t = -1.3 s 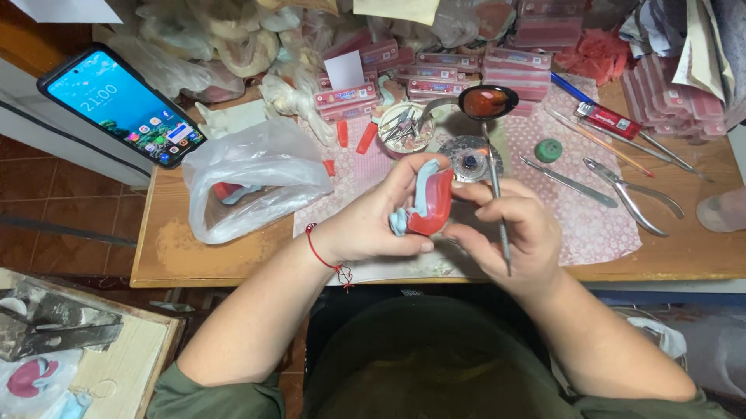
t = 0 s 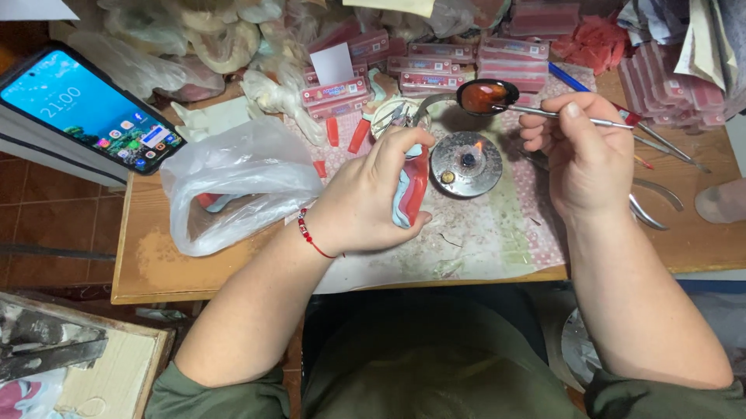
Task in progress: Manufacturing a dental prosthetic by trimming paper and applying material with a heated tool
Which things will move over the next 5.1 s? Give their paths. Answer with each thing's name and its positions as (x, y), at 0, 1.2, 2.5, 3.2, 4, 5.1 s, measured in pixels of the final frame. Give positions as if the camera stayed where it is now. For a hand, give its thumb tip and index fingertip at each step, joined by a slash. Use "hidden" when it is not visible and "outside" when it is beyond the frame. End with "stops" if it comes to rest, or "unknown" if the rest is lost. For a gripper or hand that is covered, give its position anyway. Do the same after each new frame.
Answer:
blue dental model with red wax rim: (410, 186) (411, 186) (414, 189) (407, 167) (414, 172) (416, 173)
thin metal wax spatula: (562, 116) (550, 182) (496, 208) (549, 146) (559, 113) (566, 115)
left hand: (423, 217)/(427, 141) (417, 218)/(428, 142) (440, 198)/(426, 140) (433, 200)/(412, 122) (436, 199)/(420, 129) (434, 195)/(425, 130)
right hand: (566, 105)/(551, 106) (522, 178)/(512, 168) (490, 206)/(477, 196) (559, 132)/(541, 141) (575, 100)/(558, 105) (575, 106)/(561, 109)

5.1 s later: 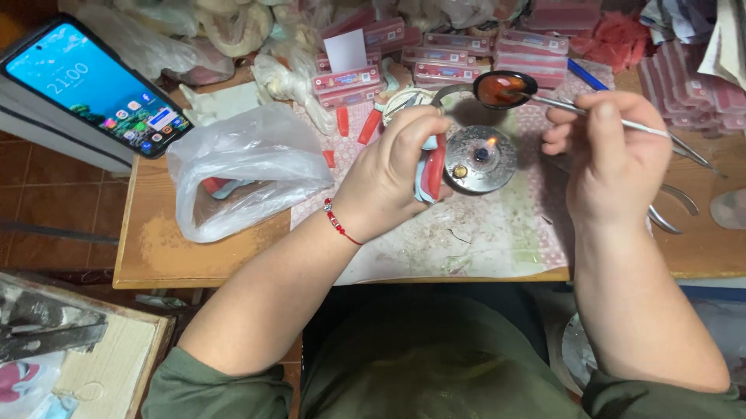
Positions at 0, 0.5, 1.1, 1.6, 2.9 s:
thin metal wax spatula: (590, 113) (578, 138) (519, 201) (584, 111) (504, 208)
left hand: (448, 191)/(444, 123) (442, 171)/(443, 124) (414, 159)/(450, 133) (446, 176)/(436, 116) (420, 161)/(446, 126)
right hand: (601, 104)/(584, 107) (589, 130)/(568, 130) (515, 200)/(502, 192) (598, 98)/(579, 104) (510, 217)/(493, 210)

